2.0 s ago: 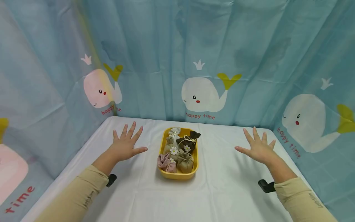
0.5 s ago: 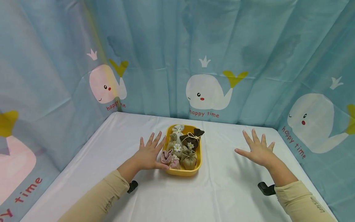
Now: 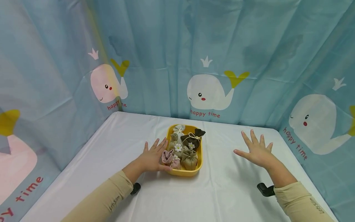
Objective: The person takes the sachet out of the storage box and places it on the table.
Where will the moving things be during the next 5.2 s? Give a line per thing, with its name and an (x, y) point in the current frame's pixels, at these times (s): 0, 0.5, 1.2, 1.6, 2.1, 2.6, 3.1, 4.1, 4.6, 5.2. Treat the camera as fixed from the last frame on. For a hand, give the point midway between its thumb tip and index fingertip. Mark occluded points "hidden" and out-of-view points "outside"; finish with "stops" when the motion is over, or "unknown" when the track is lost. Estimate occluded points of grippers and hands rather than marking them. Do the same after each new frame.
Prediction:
right hand: (237, 142) (235, 139) (221, 135) (209, 136) (200, 139) (192, 148) (188, 152) (188, 156) (190, 154) (192, 147)

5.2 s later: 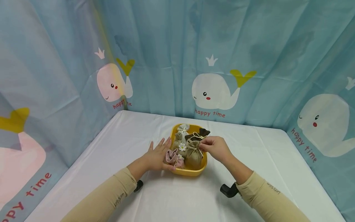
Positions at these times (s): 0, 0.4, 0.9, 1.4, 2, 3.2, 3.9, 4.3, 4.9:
khaki drawstring sachet: (194, 154) (195, 149) (198, 145) (207, 141) (220, 138) (236, 142) (237, 146) stops
right hand: (196, 147) (197, 143) (201, 138) (211, 133) (225, 130) (242, 135) (243, 140) (242, 138) (244, 135)

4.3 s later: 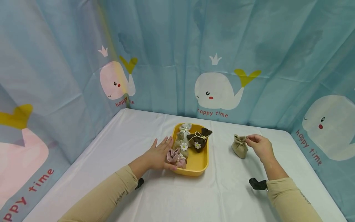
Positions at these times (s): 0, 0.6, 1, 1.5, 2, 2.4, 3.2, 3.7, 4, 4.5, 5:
right hand: (244, 139) (246, 135) (243, 133) (227, 131) (207, 132) (195, 136) (176, 146) (173, 152) (173, 153) (177, 151) (183, 147)

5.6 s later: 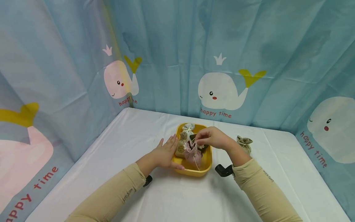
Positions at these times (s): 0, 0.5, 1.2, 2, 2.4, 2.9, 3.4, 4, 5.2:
pink drawstring sachet: (192, 153) (200, 149) (214, 145) (224, 146) (227, 148) (229, 150) stops
right hand: (193, 144) (201, 139) (216, 135) (228, 136) (231, 138) (232, 140) (233, 141) (231, 141) (227, 133)

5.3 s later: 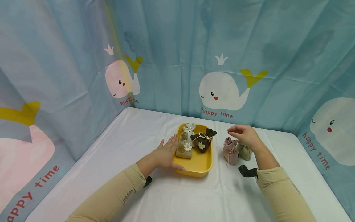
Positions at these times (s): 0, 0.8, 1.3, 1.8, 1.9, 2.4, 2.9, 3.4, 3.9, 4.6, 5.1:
dark brown sachet with flower: (202, 141) (202, 141) (202, 141) (202, 141) (202, 141) (201, 142) (202, 140) (204, 139) (209, 136) (221, 134) (233, 136)
right hand: (226, 133) (216, 130) (213, 131) (211, 135) (211, 135) (210, 136) (210, 133) (210, 130) (214, 126) (227, 122) (238, 124)

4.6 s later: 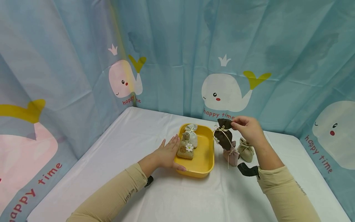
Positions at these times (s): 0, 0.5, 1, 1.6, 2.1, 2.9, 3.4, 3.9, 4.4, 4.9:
dark brown sachet with flower: (224, 135) (235, 137) (243, 144) (249, 153) (248, 158) (244, 167) stops
right hand: (229, 124) (241, 126) (249, 132) (257, 143) (254, 149) (246, 158) (246, 156) (248, 152) (247, 150) (238, 143)

